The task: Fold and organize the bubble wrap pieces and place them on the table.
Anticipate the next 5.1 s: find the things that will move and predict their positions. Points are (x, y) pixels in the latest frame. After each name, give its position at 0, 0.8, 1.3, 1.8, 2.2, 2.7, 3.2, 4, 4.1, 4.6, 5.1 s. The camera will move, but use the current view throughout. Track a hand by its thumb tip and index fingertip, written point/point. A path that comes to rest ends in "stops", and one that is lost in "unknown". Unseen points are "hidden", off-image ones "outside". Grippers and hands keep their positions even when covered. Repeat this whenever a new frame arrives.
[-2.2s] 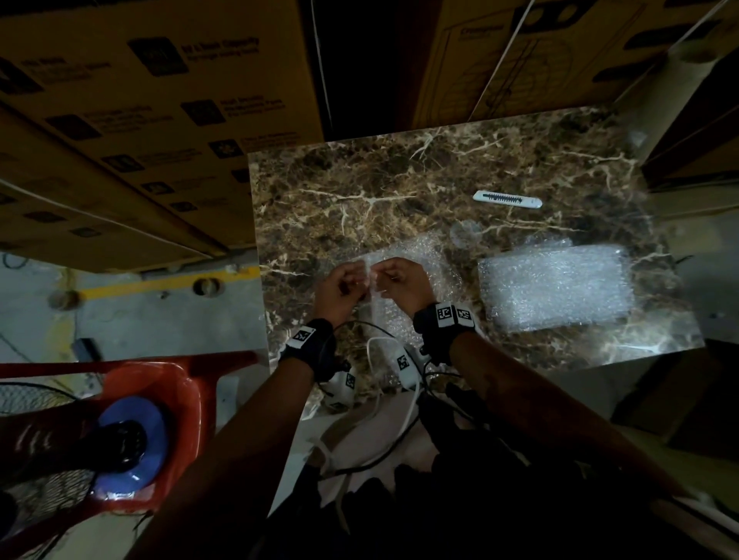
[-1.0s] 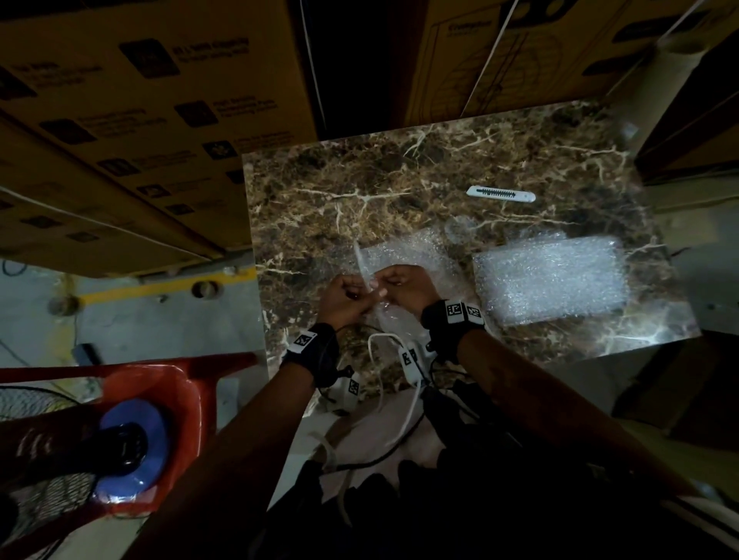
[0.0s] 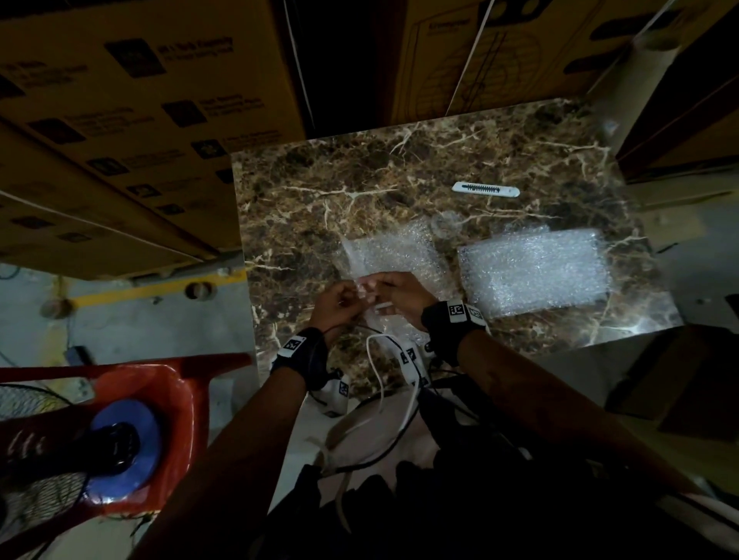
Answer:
clear bubble wrap sheet: (398, 281) (387, 274) (372, 281) (371, 286) (368, 286) (352, 259) (356, 257) (355, 248) (355, 248) (359, 256) (352, 253)
left hand: (370, 298)/(363, 294) (369, 297)/(355, 295) (339, 328)/(318, 323) (357, 306)/(357, 281) (334, 286)/(333, 298) (310, 276)/(323, 276) (313, 259)/(314, 265) (303, 252)/(296, 256) (305, 250)/(295, 257) (304, 264)/(288, 264) (361, 313)/(358, 294)
right hand: (370, 282)/(363, 284) (373, 294)/(369, 293) (394, 257)/(385, 260) (346, 297)/(356, 276) (405, 315)/(407, 303) (405, 253)/(404, 255) (415, 247)/(408, 240) (408, 226)/(410, 214) (407, 224)/(411, 215) (408, 229)/(424, 212) (376, 290)/(370, 269)

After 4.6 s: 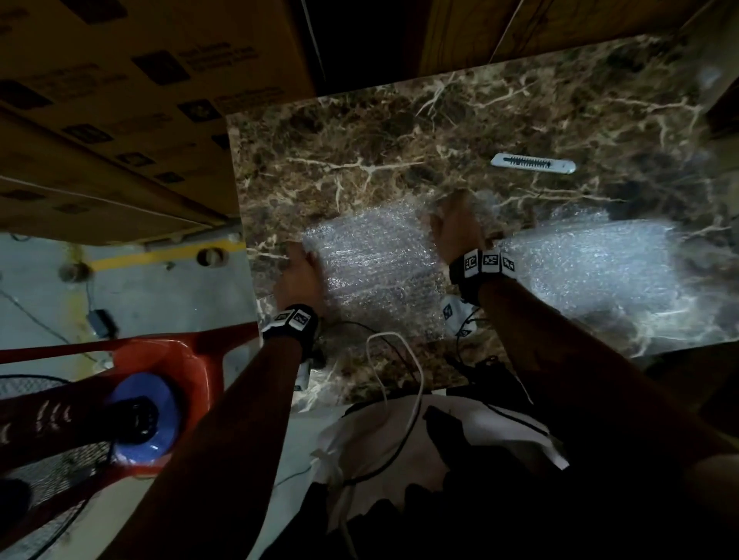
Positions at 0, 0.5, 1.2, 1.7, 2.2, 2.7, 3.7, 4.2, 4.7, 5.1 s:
clear bubble wrap sheet: (375, 248) (367, 244) (371, 194) (420, 236) (544, 260) (584, 272) stops
clear bubble wrap sheet: hidden hidden (385, 287) (385, 287) (385, 287) (385, 287) (385, 287) (385, 287) (382, 282) (383, 268)
left hand: (313, 255)/(295, 253) (376, 312)/(373, 289) (383, 328)/(374, 282) (330, 232)/(344, 216) (492, 243)/(477, 235) (537, 272)/(501, 249) (567, 289)/(576, 249) (450, 310)/(419, 281) (352, 343)/(340, 346) (347, 319)/(343, 334)
right hand: (435, 214)/(455, 194) (393, 286)/(387, 262) (419, 148)/(429, 137) (477, 180)/(466, 180) (610, 264)/(608, 245) (663, 236)/(668, 221) (594, 303)/(604, 253) (595, 281)/(596, 237) (443, 332)/(419, 293) (374, 348)/(364, 304)

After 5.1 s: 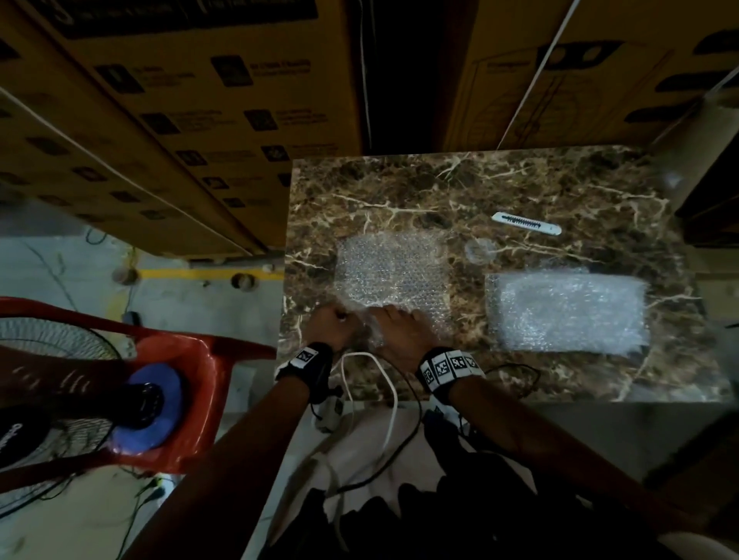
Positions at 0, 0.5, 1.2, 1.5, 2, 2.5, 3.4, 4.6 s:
clear bubble wrap sheet: (393, 283) (379, 283) (372, 278) (373, 268) (375, 251) (378, 252) (379, 245) (375, 239)
left hand: (356, 317)/(350, 328) (331, 300)/(329, 292) (336, 298)/(339, 278) (337, 275)/(336, 259) (329, 240)/(326, 246) (328, 234)/(322, 243) (353, 280)/(350, 261) (359, 218)/(354, 216)
right hand: (374, 347)/(372, 308) (405, 318)/(400, 309) (374, 335)/(392, 284) (398, 295)/(399, 287) (413, 254)/(421, 250) (421, 259)/(423, 262) (403, 280)/(398, 260) (396, 243)/(393, 230)

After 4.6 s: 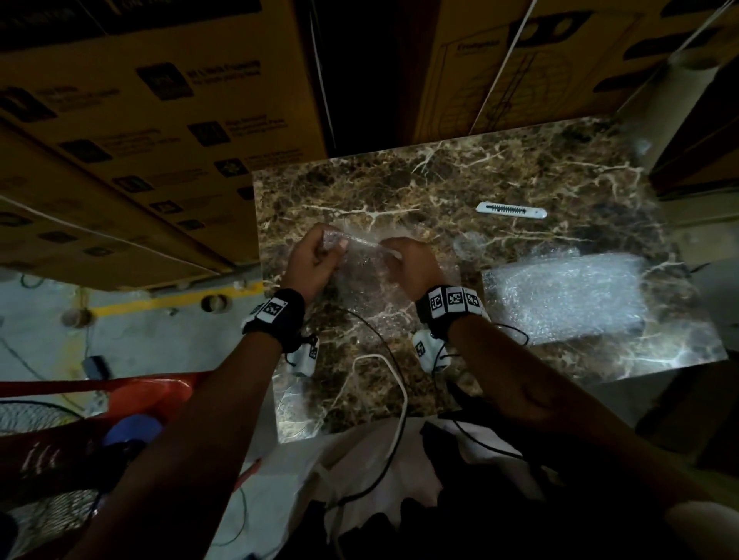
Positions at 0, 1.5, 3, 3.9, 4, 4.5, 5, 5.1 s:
clear bubble wrap sheet: (364, 254) (536, 231) (607, 304) (585, 302) stops
clear bubble wrap sheet: (364, 306) (364, 306) (364, 306) (390, 294) (387, 287) (397, 300) (400, 294) (401, 295)
left hand: (345, 237)/(338, 234) (496, 236)/(490, 240) (478, 325)/(463, 287) (386, 340)/(372, 319) (388, 337)/(375, 321) (390, 333)/(375, 314) (362, 299)/(355, 311) (362, 299)/(346, 309)
right hand: (386, 255)/(380, 240) (542, 272)/(543, 245) (592, 299)/(602, 260) (439, 371)/(434, 319) (435, 352)/(429, 315) (433, 284)/(433, 277) (448, 270)/(452, 271) (448, 271)/(458, 263)

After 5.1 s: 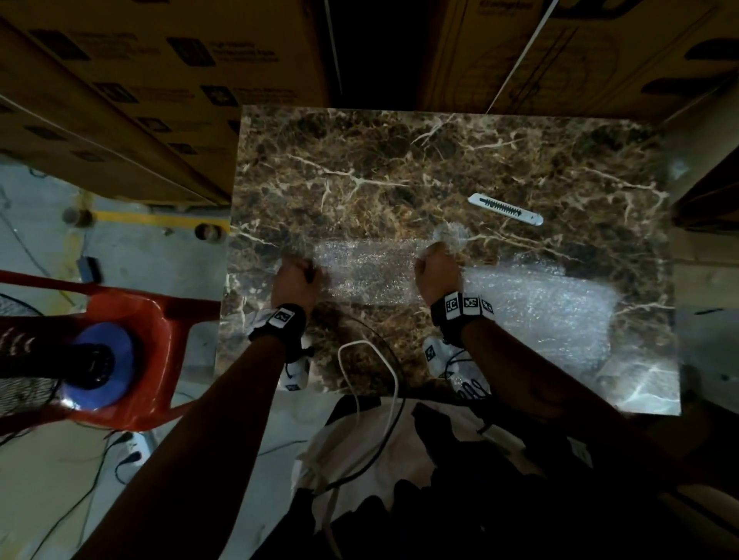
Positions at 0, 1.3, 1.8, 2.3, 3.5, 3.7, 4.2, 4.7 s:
clear bubble wrap sheet: (539, 320) (539, 320) (539, 320) (539, 320) (526, 363) (556, 343) hidden hidden
clear bubble wrap sheet: (369, 271) (535, 223) (536, 311) (544, 316) (544, 318) (555, 323) (534, 317) (535, 318)
left hand: (323, 268)/(307, 274) (475, 268)/(470, 254) (496, 333)/(501, 306) (508, 328)/(486, 282) (501, 364)/(506, 354) (516, 323)/(518, 319) (505, 301)/(467, 278) (511, 330)/(507, 287)
right hand: (419, 260)/(432, 253) (569, 266)/(573, 259) (550, 350)/(555, 333) (567, 334)/(584, 298) (568, 337)/(554, 323) (633, 319)/(602, 308) (580, 316)/(633, 299) (552, 321)/(566, 286)

